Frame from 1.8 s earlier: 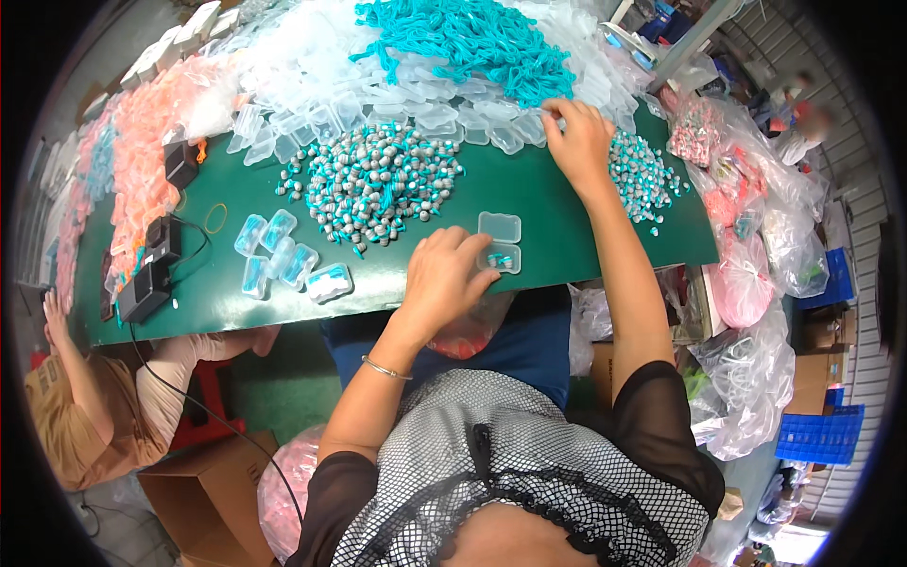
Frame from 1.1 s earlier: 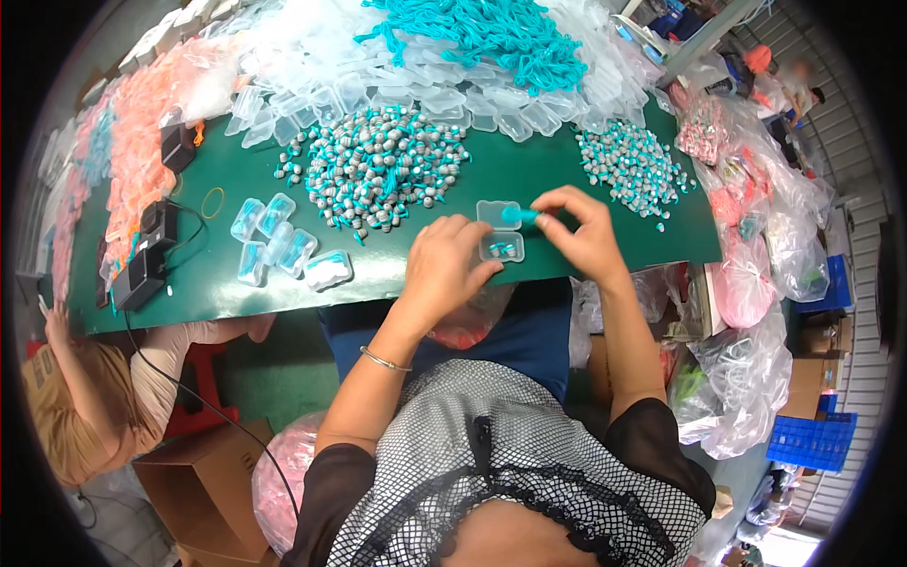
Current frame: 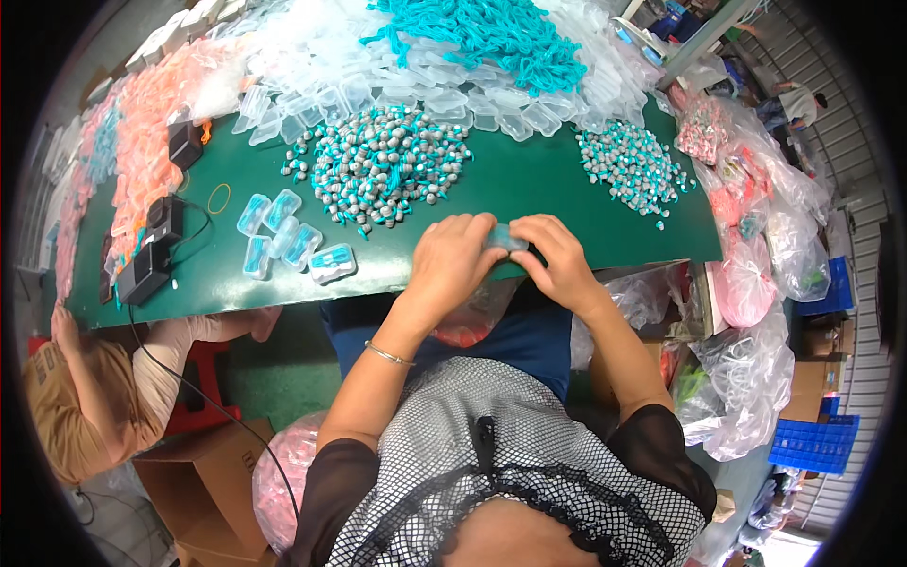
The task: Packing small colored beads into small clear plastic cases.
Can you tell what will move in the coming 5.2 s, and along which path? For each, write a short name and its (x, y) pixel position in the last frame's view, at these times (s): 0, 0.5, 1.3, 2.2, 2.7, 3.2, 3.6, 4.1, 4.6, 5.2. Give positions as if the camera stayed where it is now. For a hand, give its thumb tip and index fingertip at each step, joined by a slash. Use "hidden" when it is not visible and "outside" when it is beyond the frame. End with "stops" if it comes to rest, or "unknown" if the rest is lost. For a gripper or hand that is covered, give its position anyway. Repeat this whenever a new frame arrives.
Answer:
clear plastic case: (506, 238) (412, 225) (305, 203) stops
teal cord bundle: (506, 238) (412, 225) hidden hidden hidden hidden hidden hidden hidden hidden
clear plastic case: hidden hidden (533, 201) (509, 213) (504, 216) (504, 216) (500, 211) (505, 215) stops
loose teal cord: hidden hidden hidden hidden hidden hidden hidden hidden (555, 80) outside
gray and teal beads: hidden hidden hidden hidden (459, 233) (488, 232) (511, 232) hidden hidden (505, 236)
small gray and teal beads: hidden hidden hidden hidden hidden (577, 187) (515, 229) stops
left hand: (498, 255)/(493, 222) (407, 245)/(388, 227) (330, 227)/(317, 206) (443, 232)/(441, 224) (454, 239)/(457, 230) (481, 234)/(480, 226) (501, 235)/(498, 228) (509, 249)/(501, 218) (516, 250)/(506, 219) (525, 167)/(497, 108)
right hand: (515, 256)/(515, 230) (511, 163)/(516, 143) (552, 184)/(551, 176) (500, 253)/(511, 242) (563, 188)/(565, 188) (580, 190)/(580, 183) (520, 230)/(520, 225) (536, 95)/(545, 82) (551, 80)/(550, 79) outside

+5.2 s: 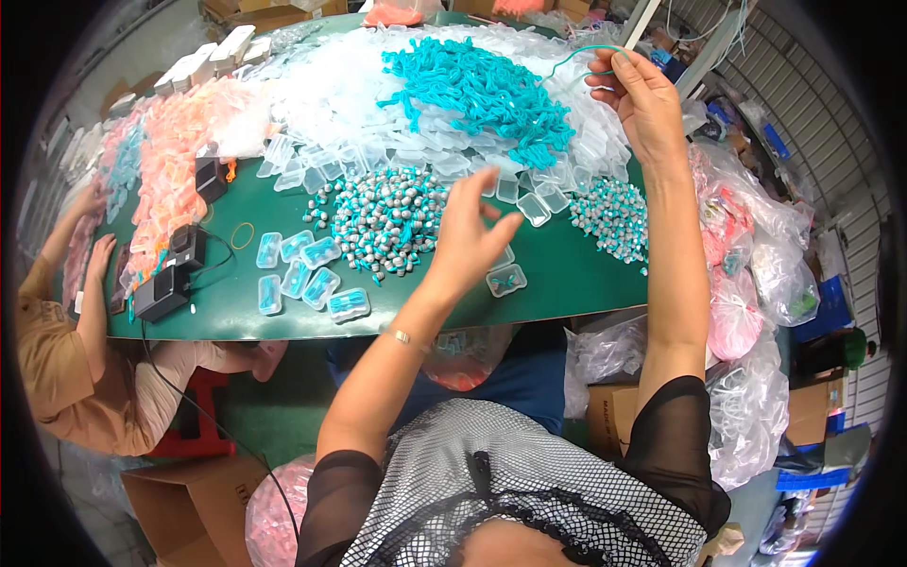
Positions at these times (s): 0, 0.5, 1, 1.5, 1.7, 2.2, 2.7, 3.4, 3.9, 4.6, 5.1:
loose teal cord: (581, 51) (594, 92) (539, 124) (475, 236) (459, 285) hidden hidden hidden hidden hidden hidden
left hand: (517, 223)/(493, 171) (557, 122)/(545, 94) (539, 82)/(548, 91) (472, 202)/(477, 183) (458, 274)/(463, 249) (479, 302)/(482, 292) (481, 302)/(483, 290) (495, 300)/(485, 267) stops
right hand: (619, 56)/(594, 49) (654, 74)/(618, 62) (549, 113)/(524, 113) (490, 207)/(475, 221) (481, 261)/(469, 266) outside (514, 173)/(504, 176) (581, 227)/(581, 219) (575, 228)/(574, 218) (536, 170)/(534, 156) (543, 164)/(536, 155)

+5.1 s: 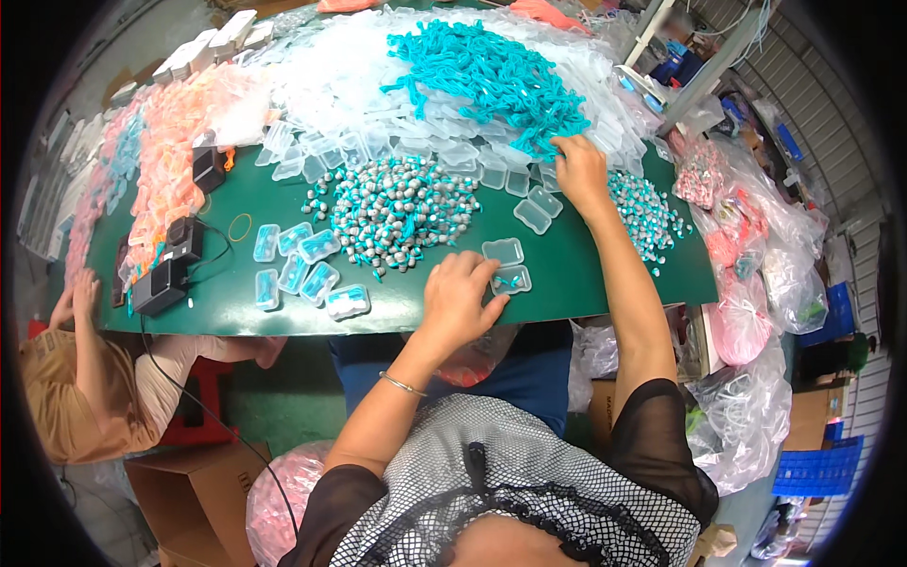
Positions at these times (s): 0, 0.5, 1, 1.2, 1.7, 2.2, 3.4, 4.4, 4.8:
teal cord bundle: hidden (558, 159) (555, 257) (551, 252) (552, 243) (549, 264) (538, 248) (518, 283) (508, 274)
clear plastic bag: (241, 116) (241, 116) (241, 116) (241, 116) (231, 97) (240, 84) hidden hidden hidden
left hand: (502, 298)/(496, 263) (502, 301)/(496, 266) (513, 296)/(504, 264) (514, 297)/(503, 269) (277, 98)/(249, 80) (235, 70)/(233, 75) (525, 305)/(534, 264) (511, 299)/(509, 266) (501, 298)/(500, 261)
right hand: (557, 156)/(551, 146) (564, 161)/(561, 155) (573, 259)/(567, 247) (568, 259)/(567, 247) (566, 255)/(566, 249) (559, 274)/(559, 265) (552, 256)/(553, 248) (529, 284)/(523, 273) (522, 257)/(516, 235)

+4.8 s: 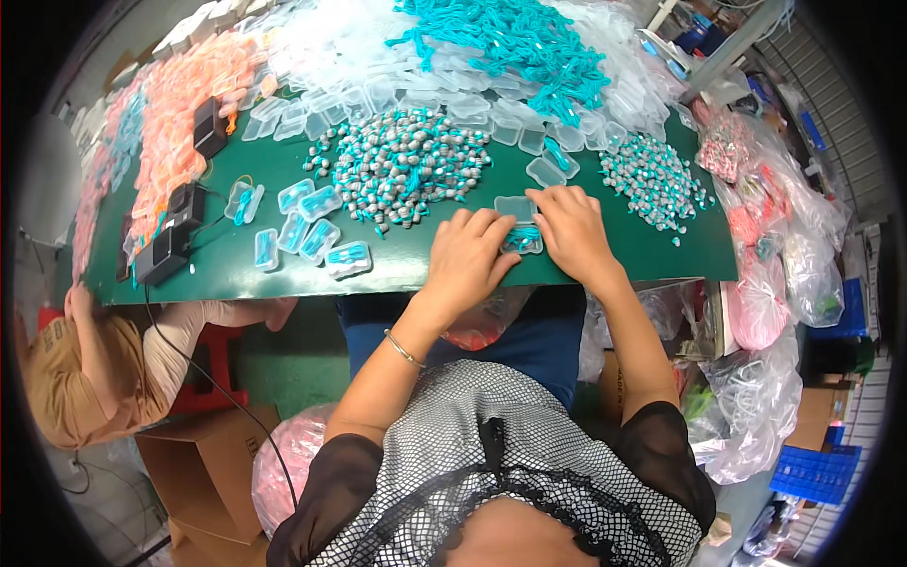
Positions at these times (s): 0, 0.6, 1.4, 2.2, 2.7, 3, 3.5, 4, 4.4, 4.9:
clear plastic case: (519, 225) (529, 239) (244, 244) (237, 249) stops
teal cord bundle: (523, 234) (530, 239) (245, 243) hidden hidden hidden hidden hidden hidden hidden
clear plastic case: (244, 201) (244, 201) (244, 201) (290, 195) (524, 247) (529, 248) stops
teal cord bundle: (242, 204) (242, 204) (242, 204) (287, 190) (523, 240) (525, 242) (523, 247) (530, 252) (524, 251) (533, 251)
left hand: (514, 259)/(514, 219) (521, 252)/(515, 229) (251, 253)/(233, 245) (299, 236)/(263, 209) (515, 272)/(508, 222) (516, 269)/(509, 224) (519, 270)/(509, 223) (519, 269)/(510, 224) (520, 269)/(511, 224) (521, 272)/(518, 232)
right hand: (538, 216)/(532, 193) (536, 249)/(534, 230) (367, 195)/(351, 188) (326, 197)/(320, 194) (534, 268)/(533, 264) (553, 250)/(548, 235) (540, 251)/(538, 243) (554, 256)/(552, 246) (546, 261)/(540, 247) (556, 254)/(553, 229)

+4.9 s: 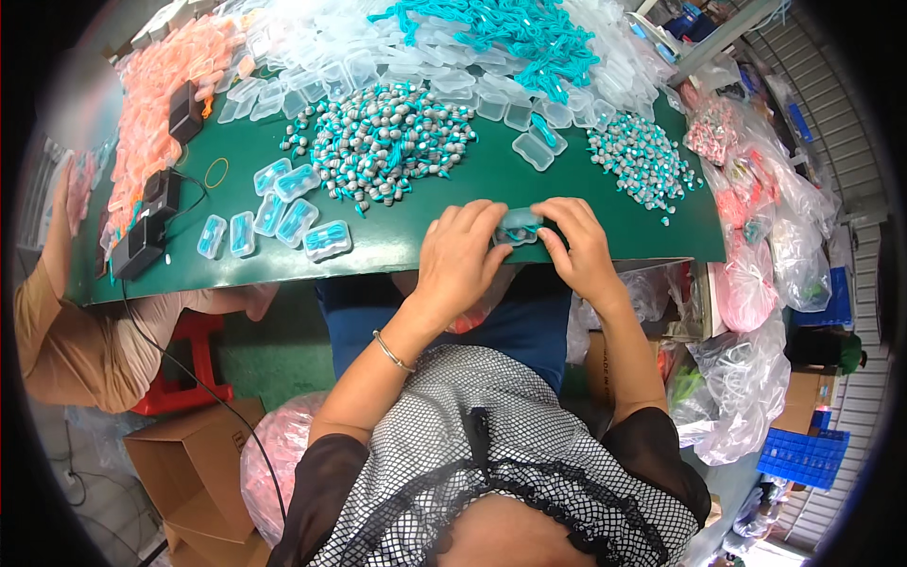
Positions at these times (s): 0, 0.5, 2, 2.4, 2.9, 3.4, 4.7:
clear plastic case: (517, 227) (517, 225) (503, 219) (502, 222) (506, 227) (491, 231) (230, 189)
teal cord bundle: (519, 227) (517, 225) (505, 215) (503, 218) (506, 225) (494, 230) hidden
clear plastic case: (540, 146) (540, 146) (540, 146) (540, 146) (540, 146) (540, 146) (535, 166)
left hand: (506, 249)/(503, 207) (502, 244)/(503, 213) (494, 242)/(487, 205) (494, 242)/(489, 201) (496, 241)/(492, 211) (484, 233)/(481, 216) (445, 210)/(444, 195)
right hand: (542, 230)/(539, 204) (534, 242)/(536, 221) (521, 232)/(531, 200) (519, 239)/(521, 220) (526, 244)/(532, 225) (502, 238)/(502, 215) (543, 190)/(546, 184)

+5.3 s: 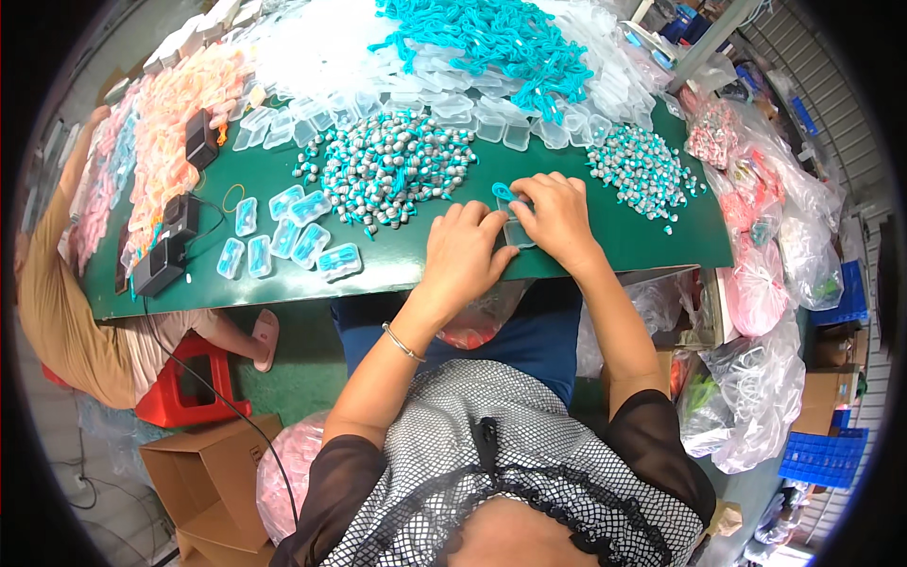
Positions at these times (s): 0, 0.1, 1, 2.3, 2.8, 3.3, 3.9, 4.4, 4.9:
teal cord bundle: (505, 193) (506, 189) (523, 226) (523, 226) (520, 229) (518, 232) (521, 231) (526, 229) (523, 237)
gray and teal beads: hidden hidden hidden (491, 231) (516, 229) (516, 235) (521, 237) (522, 237) hidden
small gray and teal beads: hidden hidden hidden (568, 221) (535, 235) (524, 241) hidden hidden hidden
left hand: (509, 253)/(503, 219) (509, 252)/(502, 217) (442, 198)/(444, 189) (484, 233)/(484, 222) (510, 233)/(507, 225) (509, 241)/(509, 229) (512, 236)/(505, 228) (515, 247)/(509, 216) (514, 249)/(509, 212)
right hand: (515, 202)/(517, 189) (518, 202)/(519, 191) (552, 219)/(549, 208) (573, 219)/(575, 213) (525, 239)/(528, 228) (533, 238)/(532, 233) (533, 235)/(533, 230) (535, 206)/(531, 181) (539, 237)/(544, 225)

